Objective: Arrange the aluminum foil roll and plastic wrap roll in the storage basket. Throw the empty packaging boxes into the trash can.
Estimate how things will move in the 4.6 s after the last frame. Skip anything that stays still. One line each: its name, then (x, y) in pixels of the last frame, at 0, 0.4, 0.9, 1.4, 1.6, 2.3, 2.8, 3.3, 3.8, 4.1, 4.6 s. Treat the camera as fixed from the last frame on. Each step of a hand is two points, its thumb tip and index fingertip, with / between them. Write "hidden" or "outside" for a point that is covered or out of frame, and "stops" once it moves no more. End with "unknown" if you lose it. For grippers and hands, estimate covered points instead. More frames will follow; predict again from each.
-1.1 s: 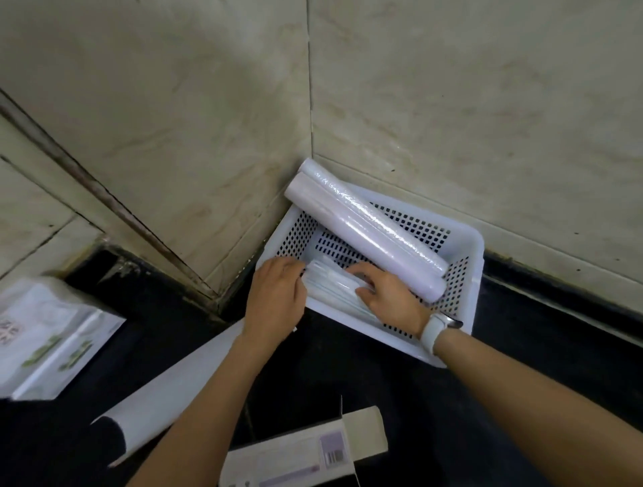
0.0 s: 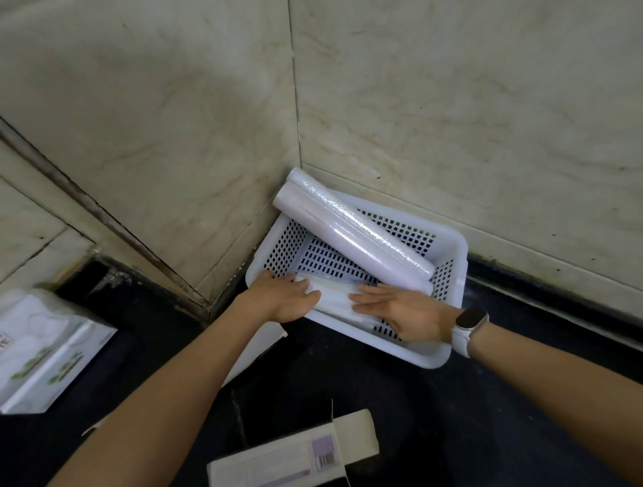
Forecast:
thick pale pink wrap roll: (352, 242) (352, 242) (345, 238) (337, 235) (339, 201) (360, 227) (360, 227) (360, 227) (360, 227) (360, 227) hidden
thin shiny wrap roll: (363, 222) (363, 222) (363, 222) (363, 222) (363, 222) (326, 251) (340, 241) (348, 254) (348, 254) (348, 254) hidden
curled white printed packaging sleeve: (246, 353) (246, 353) (246, 353) (246, 353) (246, 353) (246, 353) (246, 353) (182, 390) (226, 399) outside hidden
white and purple cardboard box: (281, 462) (281, 462) (281, 462) (281, 462) (281, 462) (281, 462) (281, 462) (281, 462) (342, 474) outside hidden
left hand: (313, 290)/(304, 282) (316, 294)/(304, 292) (308, 292)/(301, 312) (306, 292)/(303, 307) (305, 294)/(308, 293) (307, 293)/(309, 291) (308, 295)/(310, 292) (246, 371)/(226, 333) (219, 445)/(204, 411) outside unknown
right hand: (383, 315)/(347, 301) (391, 321)/(352, 309) (372, 272)/(377, 243) (359, 276)/(374, 238) (368, 261)/(382, 223) (349, 283)/(338, 254) (380, 282)/(343, 249) (319, 417)/(307, 378) outside/(384, 473) outside unknown

